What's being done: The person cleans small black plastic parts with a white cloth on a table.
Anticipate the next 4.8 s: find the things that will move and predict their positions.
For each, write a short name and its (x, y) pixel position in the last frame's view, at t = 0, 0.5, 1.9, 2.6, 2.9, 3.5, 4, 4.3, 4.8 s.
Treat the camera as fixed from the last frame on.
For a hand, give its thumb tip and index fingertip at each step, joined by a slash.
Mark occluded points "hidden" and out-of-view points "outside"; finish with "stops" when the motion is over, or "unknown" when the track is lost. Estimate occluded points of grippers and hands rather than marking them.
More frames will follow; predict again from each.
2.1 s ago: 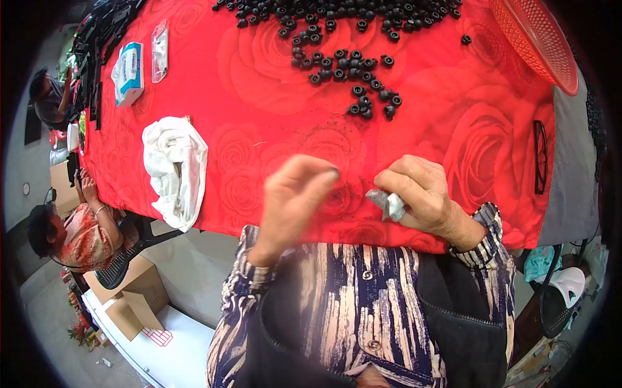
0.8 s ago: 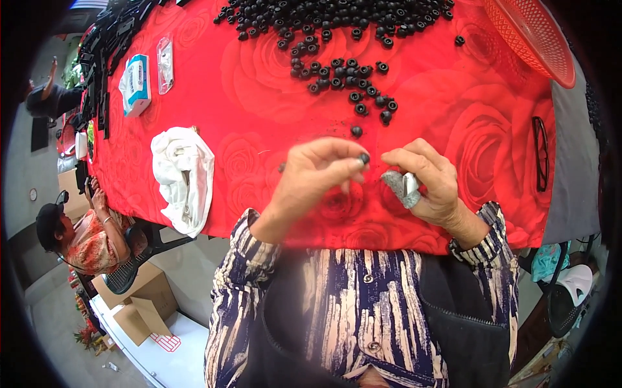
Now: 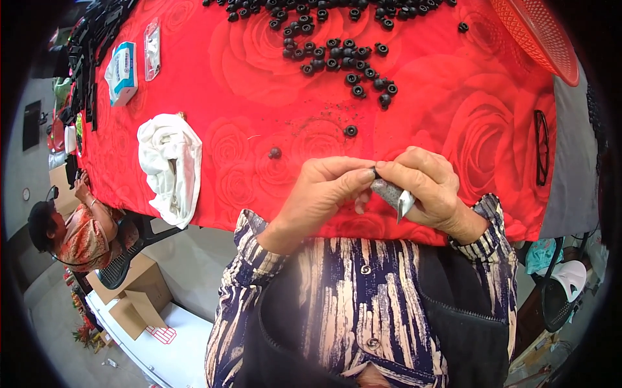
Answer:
small metal trimming knife: (404, 203) (400, 193) (378, 165) (378, 168) (376, 171) (391, 195) (392, 182) (393, 177) (402, 180)
small round black plastic part: (375, 173) (376, 176) (371, 180) (370, 180) (369, 181) (374, 175) (277, 145) (273, 135) (273, 135)
small round black plastic part: (351, 131) (351, 131) (351, 131) (351, 131) (351, 131) (351, 131) (351, 131) (351, 131) (365, 164)
left hand: (364, 172)/(379, 169) (363, 171)/(375, 171) (360, 181)/(374, 169) (359, 179)/(373, 170) (357, 178)/(371, 171) (359, 173)/(373, 171) (280, 151)/(271, 141) (345, 145)/(340, 131) (351, 160)/(368, 155)
right hand: (379, 191)/(381, 165) (380, 188)/(378, 164) (383, 180)/(376, 157) (384, 184)/(376, 160) (383, 188)/(377, 161) (376, 194)/(375, 161) (378, 179)/(380, 162) (382, 175)/(382, 157) (382, 176)/(381, 149)

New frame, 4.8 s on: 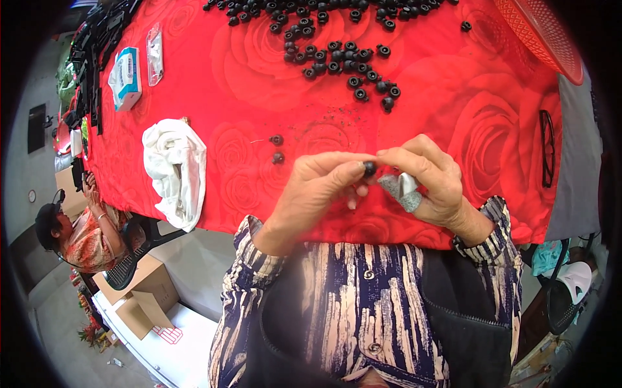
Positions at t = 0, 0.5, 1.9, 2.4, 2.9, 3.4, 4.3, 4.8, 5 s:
small metal trimming knife: (406, 184) (403, 202) (388, 162) (383, 166) (382, 169) (400, 183) (400, 184) (402, 180) (408, 177)
small round black plastic part: (368, 169) (376, 175) (372, 177) (375, 180) (375, 183) (374, 174) (301, 160) (266, 155) (266, 155)
small round black plastic part: (361, 95) (361, 95) (361, 95) (361, 95) (361, 95) (361, 95) (361, 95) (356, 93) (366, 134)
left hand: (354, 165)/(372, 159) (364, 175)/(376, 168) (354, 172)/(373, 167) (359, 175)/(376, 171) (359, 174)/(377, 174) (354, 166)/(371, 170) (273, 147)/(264, 139) (359, 102)/(357, 86) (357, 129)/(361, 124)
right hand: (385, 180)/(384, 154) (387, 195)/(382, 167) (389, 181)/(385, 150) (389, 184)/(382, 157) (388, 185)/(382, 161) (382, 190)/(382, 155) (386, 178)/(388, 165) (385, 176)/(388, 160) (387, 175)/(392, 152)

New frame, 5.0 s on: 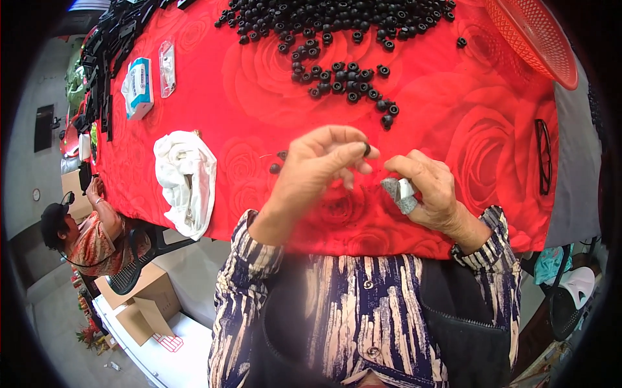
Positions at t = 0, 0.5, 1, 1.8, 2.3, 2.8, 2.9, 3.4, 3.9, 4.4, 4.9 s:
small metal trimming knife: (405, 189) (406, 203) (404, 219) (386, 174) (385, 176) (411, 171) (410, 178) (405, 214) (400, 185) (418, 172) (406, 180)
small round black plastic part: (365, 149) (384, 190) (378, 188) (375, 186) (376, 188) (368, 179) (374, 183) (378, 188) (270, 159) (243, 164) (243, 164)
small round black plastic part: (387, 121) (387, 121) (387, 121) (387, 121) (387, 121) (387, 121) (387, 121) (387, 121) (387, 121) (376, 118) (364, 174)
left hand: (358, 145)/(362, 140) (371, 181)/(380, 179) (369, 189)/(381, 183) (363, 186)/(375, 176) (362, 187)/(375, 180) (354, 178)/(365, 173) (363, 182)/(374, 179) (367, 185)/(379, 184) (281, 161)/(271, 157) (382, 122)/(367, 110) (360, 180)/(359, 165)
right hand: (387, 188)/(390, 166) (381, 201)/(386, 177) (387, 208)/(386, 181) (387, 192)/(385, 164) (387, 194)/(383, 167) (391, 195)/(396, 155) (387, 195)/(390, 157) (384, 207)/(387, 183) (387, 181)/(392, 168) (399, 163)/(404, 150) (391, 188)/(388, 160)

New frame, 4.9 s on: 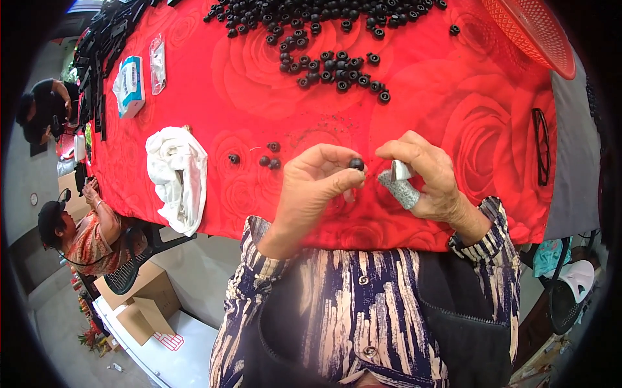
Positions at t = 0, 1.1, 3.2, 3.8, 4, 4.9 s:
small metal trimming knife: (400, 171) (391, 161) (385, 190) (400, 186) (384, 163) (378, 170)
small round black plastic part: (357, 165) (367, 175) (373, 181) (367, 170) (368, 175) (372, 181)
left hand: (353, 171)/(352, 156) (359, 180)/(369, 166) stops
right hand: (385, 179)/(381, 151) (384, 183)/(380, 151) (376, 194)/(370, 164) (381, 194)/(386, 167) (384, 179)/(381, 152) (384, 185)/(379, 164)

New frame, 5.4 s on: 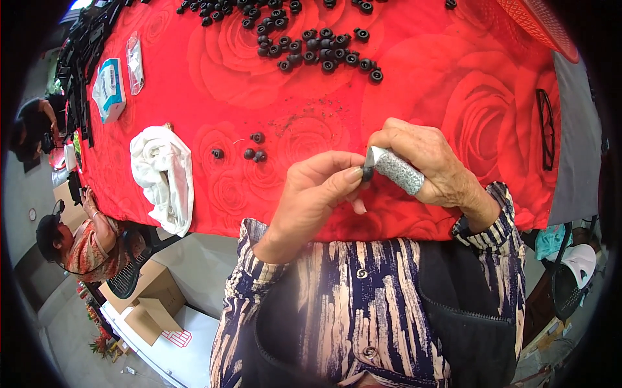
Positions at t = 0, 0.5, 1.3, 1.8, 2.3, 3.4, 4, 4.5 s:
small metal trimming knife: (373, 156) (372, 163) (373, 156) (399, 161) (378, 178) (378, 167) (378, 168) (381, 161)
small round black plastic part: (366, 174) (361, 168) (365, 172) (355, 162) (360, 158) hidden (238, 138) (238, 138)
small round black plastic part: hidden hidden hidden hidden hidden hidden (336, 119) (338, 104)
left hand: (352, 170)/(366, 160) (346, 168)/(364, 159) (350, 169)/(365, 158) (341, 161)/(355, 152) (346, 155)/(360, 147) (286, 88)/(272, 69) (333, 149)/(327, 119) (336, 139)/(327, 124)
right hand: (381, 172)/(374, 151) (380, 175)/(373, 154) (379, 172)/(373, 152) (379, 184)/(377, 148) (369, 184)/(363, 146) (379, 167)/(373, 152) stops

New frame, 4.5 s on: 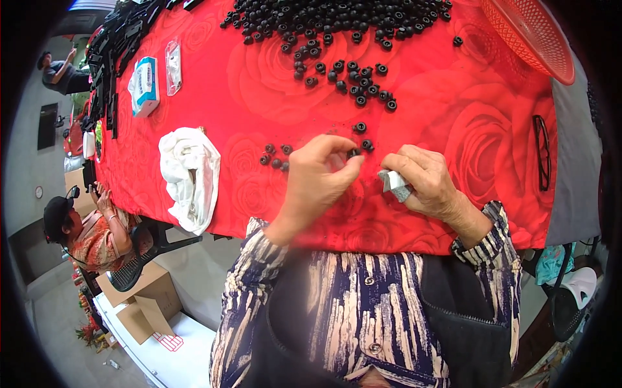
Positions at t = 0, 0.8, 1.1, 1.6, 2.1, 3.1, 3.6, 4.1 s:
small metal trimming knife: (392, 181) (398, 195) (395, 207) (402, 219) (407, 233) (384, 178) stops
small round black plastic part: (353, 153) (380, 188) (380, 202) (383, 205) (383, 193) (375, 191) stops
left hand: (354, 159)/(347, 146) (371, 185)/(378, 183) (367, 196)/(377, 194) (372, 201)/(383, 199) (370, 191)/(385, 185) (360, 189)/(377, 183) stops
right hand: (391, 184)/(388, 166) (383, 200)/(383, 178) (382, 213)/(377, 189) (383, 215)/(376, 190) (393, 210)/(391, 187) (386, 197)/(381, 167) unknown

